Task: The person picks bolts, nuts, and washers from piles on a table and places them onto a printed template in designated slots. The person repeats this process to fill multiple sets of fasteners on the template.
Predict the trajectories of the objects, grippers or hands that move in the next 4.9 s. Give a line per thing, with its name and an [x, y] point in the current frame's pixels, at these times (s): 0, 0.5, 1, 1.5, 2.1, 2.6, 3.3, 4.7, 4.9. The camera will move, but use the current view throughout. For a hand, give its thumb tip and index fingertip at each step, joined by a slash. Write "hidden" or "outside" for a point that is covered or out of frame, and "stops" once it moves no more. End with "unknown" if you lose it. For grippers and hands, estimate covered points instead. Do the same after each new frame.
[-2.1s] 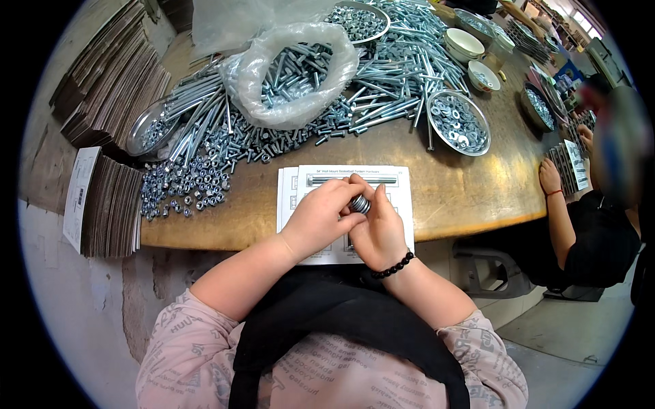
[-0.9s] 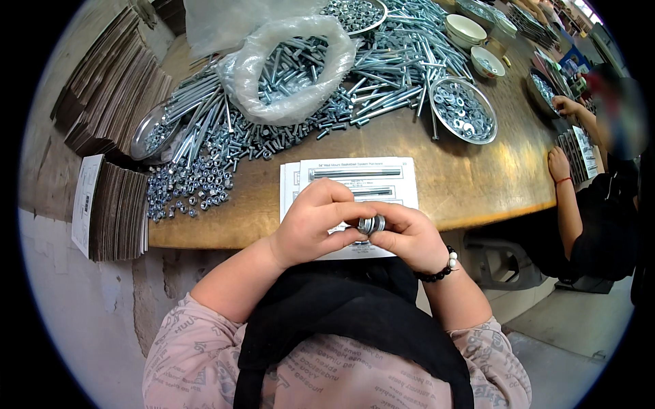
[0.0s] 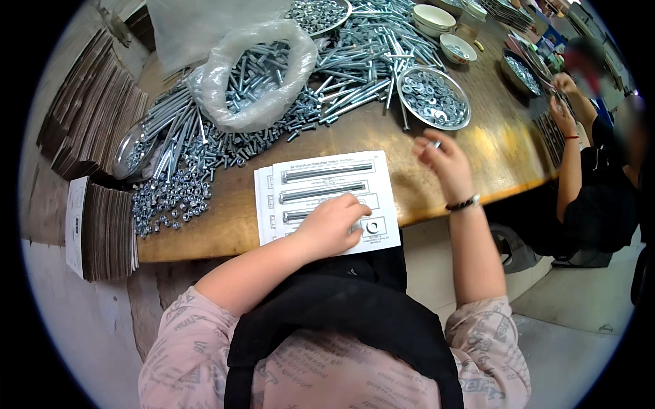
printed template card: [336, 200] [335, 207] [374, 206] [433, 200] [476, 185] [568, 126] stops
bunch of small bolts: hidden hidden hidden hidden hidden hidden [297, 174] [323, 232] [323, 232]
left hand: [356, 229]/[366, 214] [268, 210]/[271, 192] [313, 211]/[318, 191] [350, 213]/[357, 194] [299, 144]/[297, 123] [302, 142]/[301, 133] [300, 180]/[302, 169] [324, 242]/[325, 220] [325, 244]/[323, 221]
right hand: [428, 144]/[426, 132] [414, 203]/[413, 199] [437, 236]/[431, 230] [473, 224]/[466, 213] [510, 208]/[503, 205] [380, 140]/[378, 127] [330, 130]/[334, 123] [344, 233]/[345, 224] [337, 236]/[338, 227]

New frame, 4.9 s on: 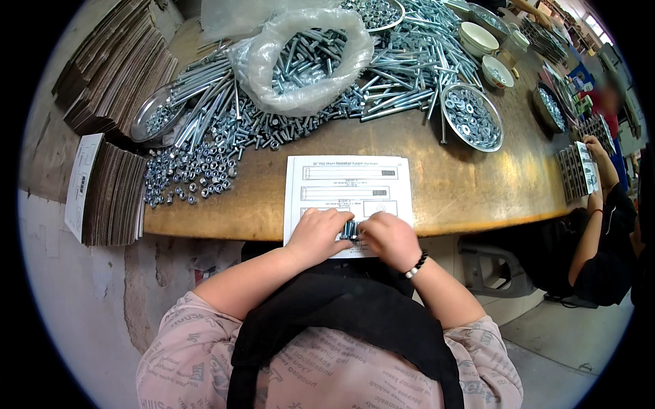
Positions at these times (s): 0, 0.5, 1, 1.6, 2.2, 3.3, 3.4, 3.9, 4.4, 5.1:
long hex bolt: hidden hidden hidden hidden [187, 130] [351, 173] stops
left hand: [348, 242]/[350, 219] [353, 244]/[353, 222] [358, 244]/[357, 214] [200, 147]/[192, 145] [178, 148]/[173, 153] [303, 178]/[305, 167] [303, 178]/[306, 168] [293, 197]/[294, 182] [283, 200]/[287, 192] [283, 197]/[288, 188]
right hand: [362, 236]/[365, 228] [366, 225]/[367, 222] [372, 225]/[370, 217] [394, 206]/[394, 197] [395, 202]/[394, 193] [398, 177]/[397, 173] [398, 178]/[397, 173] [397, 165]/[396, 161] [370, 118]/[365, 113] [410, 148]/[410, 136]

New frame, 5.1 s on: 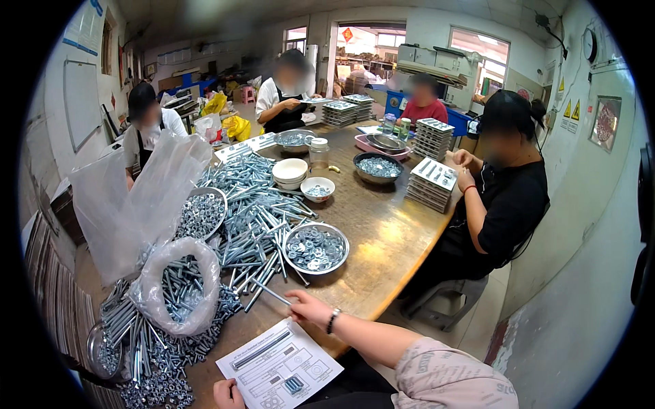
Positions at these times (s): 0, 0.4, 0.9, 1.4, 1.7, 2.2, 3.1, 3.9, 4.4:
medium hex bolt: [271, 292] [323, 314] [317, 314] [318, 314] [321, 313] [268, 364] stops
left hand: [234, 387]/[232, 380] [229, 387]/[226, 379] [180, 288]/[167, 264] [94, 284]/[88, 277] [112, 340]/[103, 331] [229, 383]/[217, 367] [249, 385]/[243, 375] [188, 320]/[158, 297] [227, 315]/[199, 285]
right hand: [289, 306]/[284, 296] [343, 328]/[334, 320] [341, 325]/[332, 319] [342, 325]/[333, 319] [344, 323]/[337, 318] [299, 350]/[289, 347] [305, 343]/[302, 340] [330, 335]/[327, 333] [333, 334]/[329, 333]

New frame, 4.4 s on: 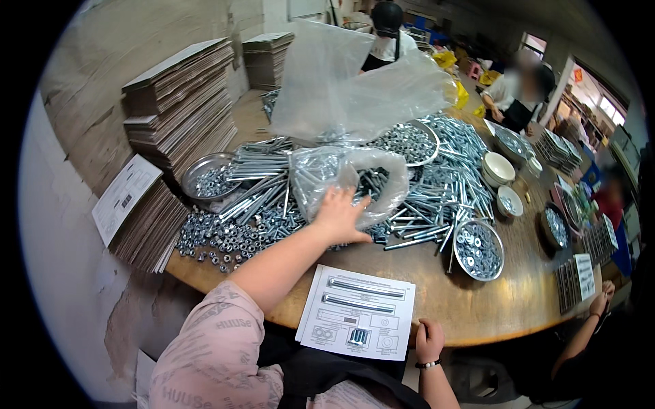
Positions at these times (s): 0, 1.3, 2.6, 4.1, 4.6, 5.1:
pair of hex nuts: hidden hidden [239, 269] [322, 333] stops
left hand: [368, 238]/[366, 196] [268, 254]/[265, 235] [243, 274]/[240, 268] [317, 321]/[318, 307] [304, 301]/[306, 293] [304, 300]/[307, 293]
right hand: [422, 325]/[421, 322] [429, 322]/[428, 318] [430, 321]/[429, 316] [425, 322]/[425, 318] [468, 258]/[468, 250] [465, 250]/[463, 243]

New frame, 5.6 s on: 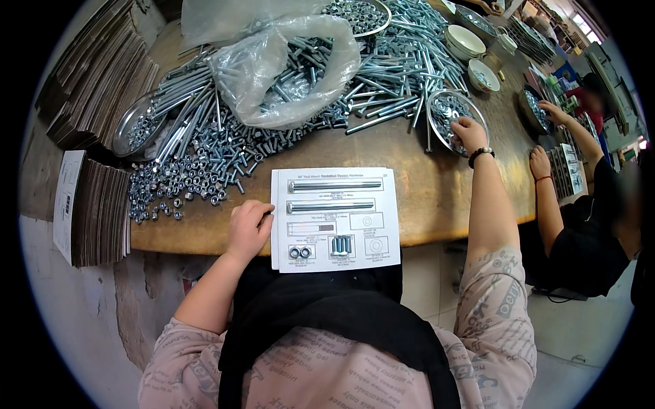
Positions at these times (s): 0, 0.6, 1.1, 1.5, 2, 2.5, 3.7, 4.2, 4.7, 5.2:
stack of steel washers: hidden [474, 133] [410, 187] [377, 212] [370, 220] hidden [376, 245] stops
short hex bolt: hidden hidden hidden hidden hidden hidden hidden hidden [318, 222] [314, 235]
left hand: [270, 217]/[271, 208] [343, 261]/[350, 232] [359, 237]/[362, 208] [366, 223]/[376, 202] [367, 230]/[381, 210] [371, 246]/[382, 238] [288, 99]/[294, 93] [292, 88]/[288, 84] [314, 219]/[312, 211] [305, 232]/[304, 227]
right hand: [452, 123]/[452, 124] [477, 117]/[473, 116] [431, 162]/[400, 158] [401, 186]/[363, 181] [399, 190]/[366, 183] [422, 197]/[419, 186] [423, 205]/[419, 200] stops

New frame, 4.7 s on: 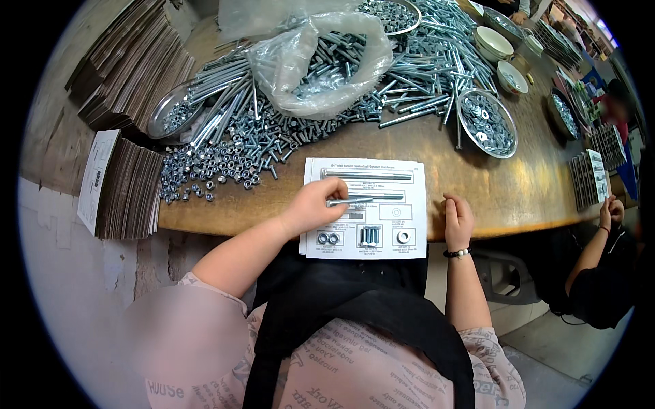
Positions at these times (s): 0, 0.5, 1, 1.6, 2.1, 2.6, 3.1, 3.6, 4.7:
printed template card: [367, 209] [367, 209] [365, 207] [407, 212] [468, 216] [512, 210] [531, 205] stops
short hex bolt: [349, 201] [345, 215] [523, 209] [523, 209] [523, 209] [523, 209] [523, 209] [523, 209] hidden
bunch of small bolts: hidden hidden hidden hidden hidden hidden hidden [333, 141] [364, 224]
left hand: [345, 207]/[343, 199] [334, 220]/[334, 215] [308, 207]/[310, 196] [339, 208]/[346, 197] [390, 212]/[400, 196] [366, 133]/[371, 109] [374, 128]/[371, 125] [338, 141]/[343, 135] [353, 224]/[360, 217]
right hand: [448, 202]/[445, 198] [447, 202]/[444, 197] [446, 231]/[445, 227] [457, 252]/[453, 249] [489, 246]/[484, 236] [526, 239]/[522, 233] [501, 253]/[500, 247] [389, 159]/[390, 147] [381, 221]/[376, 211]

